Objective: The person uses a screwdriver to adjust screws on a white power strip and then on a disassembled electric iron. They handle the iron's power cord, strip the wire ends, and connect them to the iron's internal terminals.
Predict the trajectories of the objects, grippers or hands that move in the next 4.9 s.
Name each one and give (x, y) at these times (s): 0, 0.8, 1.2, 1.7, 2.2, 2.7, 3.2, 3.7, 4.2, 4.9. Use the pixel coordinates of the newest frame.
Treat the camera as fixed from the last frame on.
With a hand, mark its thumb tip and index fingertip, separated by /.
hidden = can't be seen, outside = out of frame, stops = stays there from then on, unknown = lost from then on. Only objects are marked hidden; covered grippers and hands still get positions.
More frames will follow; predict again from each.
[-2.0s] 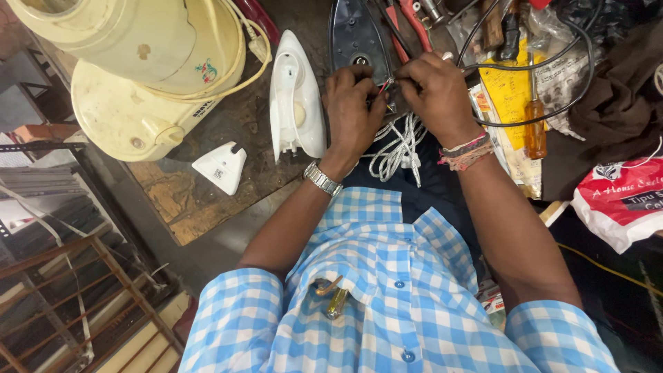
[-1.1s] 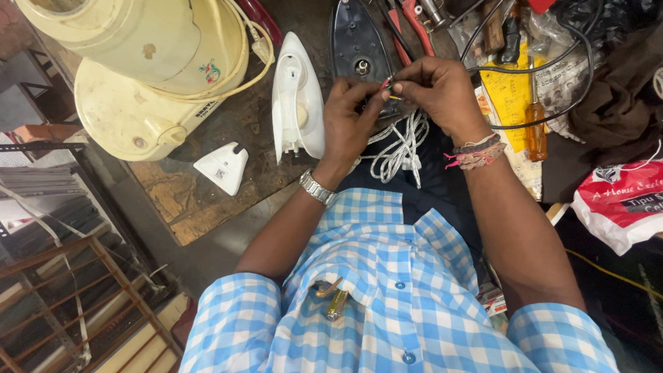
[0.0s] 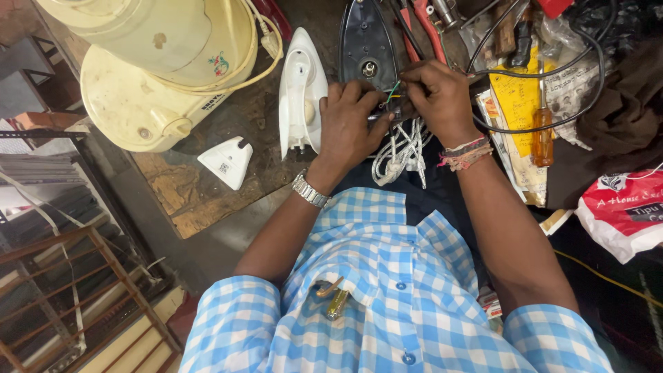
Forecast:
screwdriver with amber handle: (543, 113) (543, 113) (543, 113) (543, 113) (543, 113) (543, 113) (543, 113) (547, 119) (620, 139) (437, 73)
left hand: (389, 117)/(384, 98) (389, 109)/(382, 100) (391, 116)/(387, 107) (385, 120)/(381, 106) (378, 116)/(384, 87) (378, 108)/(379, 90) (385, 99)/(378, 77) (394, 114)/(392, 86) (396, 113)/(390, 81) (396, 111)/(392, 78)
right hand: (410, 82)/(406, 76) (406, 94)/(400, 88) (404, 96)/(396, 89) (395, 92)/(391, 86) (396, 80)/(395, 73) (438, 93)/(436, 81) (593, 100)/(598, 89) (539, 169)/(558, 153) (622, 210)/outside (450, 70)/(475, 40)

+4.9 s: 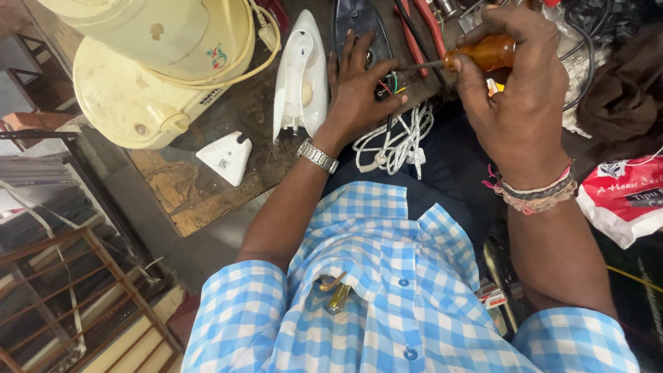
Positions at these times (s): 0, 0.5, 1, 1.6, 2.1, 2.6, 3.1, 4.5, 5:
screwdriver with amber handle: (456, 60) (445, 56) (438, 56) (452, 42) (434, 29) (437, 23) (427, 32) hidden hidden
left hand: (402, 103)/(399, 70) (402, 103)/(398, 69) (403, 103)/(397, 70) (403, 101)/(394, 58) (403, 98)/(391, 61) (404, 97)/(392, 60) (405, 99)/(393, 62) (407, 86)/(391, 60) (407, 93)/(394, 60)
right hand: (466, 58)/(496, 25) (447, 59)/(463, 29) (434, 62)/(442, 30) (435, 50)/outside (430, 34)/outside (425, 39)/outside (423, 52)/(439, 16) unknown

